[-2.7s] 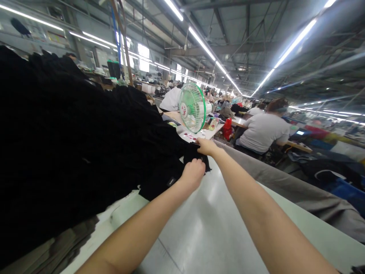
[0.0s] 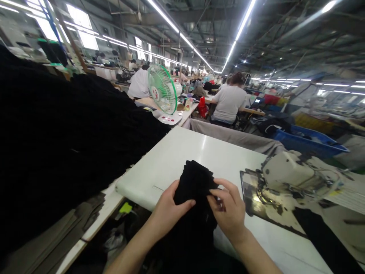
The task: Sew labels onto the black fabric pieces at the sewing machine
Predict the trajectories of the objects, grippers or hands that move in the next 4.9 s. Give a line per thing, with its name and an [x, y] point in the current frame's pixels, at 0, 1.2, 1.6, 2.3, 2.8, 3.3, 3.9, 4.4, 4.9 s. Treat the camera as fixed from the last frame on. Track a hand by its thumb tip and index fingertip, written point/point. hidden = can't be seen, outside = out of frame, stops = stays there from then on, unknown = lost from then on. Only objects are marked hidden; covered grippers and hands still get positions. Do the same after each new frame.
stack of black fabric pieces: [196, 194] [233, 208] [232, 209] [230, 208] [230, 209] [230, 206] [229, 207] [228, 208] [226, 211]
metal thread snips: hidden [273, 253] [271, 248] [266, 246] [270, 255] [267, 256] [266, 247] [267, 251] [258, 247]
left hand: [192, 198]/[190, 183] [218, 214]/[218, 195] [219, 215]/[218, 198] [217, 217]/[216, 200] [216, 217]/[213, 200] [217, 215]/[216, 200] [212, 215]/[216, 201] [216, 220]/[214, 204] [220, 225]/[214, 195]
right hand: [212, 194]/[210, 193] [258, 239]/[261, 232] [256, 242]/[256, 209] [257, 242]/[250, 220] [261, 239]/[255, 230] [263, 236]/[255, 223] [253, 235]/[253, 205] [257, 233]/[257, 205] [253, 232]/[248, 207]

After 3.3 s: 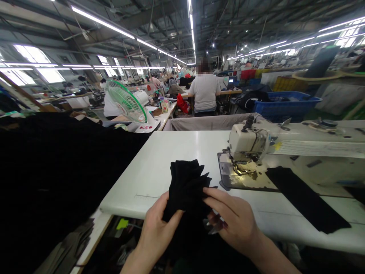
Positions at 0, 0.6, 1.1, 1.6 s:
metal thread snips: [214, 226] [215, 218] [212, 221] [210, 221]
left hand: [180, 205]/[180, 193] [175, 207]/[178, 193] [180, 210]/[179, 196] [183, 213]/[178, 189]
right hand: [216, 210]/[202, 202] [210, 211]/[200, 186] [213, 209]/[198, 186] [213, 209]/[197, 190]

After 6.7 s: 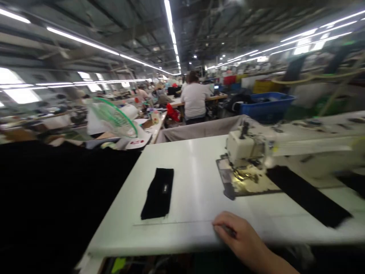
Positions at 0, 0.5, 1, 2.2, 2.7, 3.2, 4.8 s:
stack of black fabric pieces: [159, 193] [160, 182] [161, 174] [161, 174] [161, 174] [161, 174] [159, 178]
black fabric piece with label: [307, 195] [307, 195] [302, 182] [321, 177] [310, 210] [289, 243] [259, 236]
metal thread snips: [228, 231] [302, 211] [337, 198] hidden hidden hidden [281, 221]
right hand: [216, 227]/[214, 233] [288, 201]/[281, 202] [324, 197]/[329, 192] [349, 180]/[343, 178] unknown

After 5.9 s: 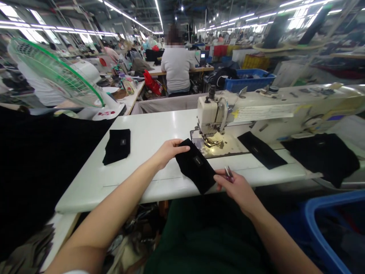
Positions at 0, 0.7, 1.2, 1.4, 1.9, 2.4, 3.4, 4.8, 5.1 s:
black fabric piece with label: [195, 165] [199, 168] [202, 164] [202, 162] [202, 162] [202, 162] [201, 148] [194, 129] [191, 128]
black fabric piece with label: [261, 149] [261, 149] [261, 149] [261, 149] [261, 149] [261, 149] [261, 149] [261, 149] [259, 142]
metal thread snips: [229, 174] [223, 187] [223, 187] hidden hidden hidden [215, 175] [248, 155] [256, 152]
left hand: [191, 148]/[189, 147] [203, 144]/[202, 147] [202, 146]/[204, 147] [202, 145]/[204, 145] [203, 144]/[204, 144] [203, 143]/[205, 143] [208, 173]/[214, 169] [202, 145]/[207, 143] [199, 145]/[202, 142]
right hand: [214, 175]/[213, 174] [213, 186]/[209, 183] [219, 180]/[212, 179] [218, 179]/[212, 179] [221, 181]/[214, 179] [220, 181]/[214, 179] [218, 174]/[211, 169] [243, 154]/[243, 151] [258, 154]/[255, 155]

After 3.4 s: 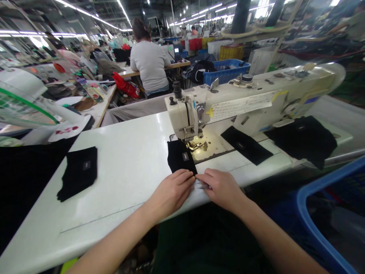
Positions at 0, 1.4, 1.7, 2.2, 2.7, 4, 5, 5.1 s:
black fabric piece with label: [181, 159] [171, 138] [168, 136] [136, 152] stops
black fabric piece with label: [246, 145] [246, 145] [242, 140] [204, 181] [193, 182] [185, 175] [183, 166] [183, 166]
metal thread snips: [202, 185] [234, 155] [242, 149] [231, 192] [220, 182] [210, 195] [206, 198] [206, 198]
left hand: [193, 188]/[199, 181] [183, 154]/[189, 149] [180, 154]/[184, 148] [172, 154]/[174, 153] [190, 163]/[192, 162] [185, 150]/[188, 150] [195, 193]/[201, 188] [196, 202]/[203, 193]
right hand: [206, 184]/[197, 179] [229, 155]/[228, 151] [245, 151]/[241, 152] [219, 185]/[217, 183] [206, 184]/[206, 174] [208, 191]/[199, 191] [213, 197]/[200, 189] [214, 196]/[200, 189]

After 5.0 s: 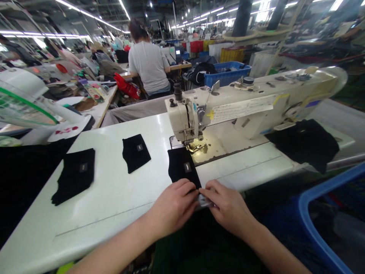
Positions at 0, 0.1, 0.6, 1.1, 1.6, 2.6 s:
black fabric piece with label: [183, 169] [183, 169] [180, 157] [176, 145] [170, 136] [154, 140]
metal thread snips: [205, 202] [206, 202] [200, 182] [193, 167] [198, 174] [202, 182]
left hand: [195, 197]/[200, 192] [196, 206]/[203, 197] [192, 186]/[197, 179] [187, 167]/[190, 163] [185, 155]/[187, 151] [147, 134]/[140, 131]
right hand: [213, 200]/[199, 192] [214, 200]/[199, 192] [205, 182]/[194, 177] [197, 167]/[191, 163] [201, 174]/[194, 169] [205, 180]/[197, 176]

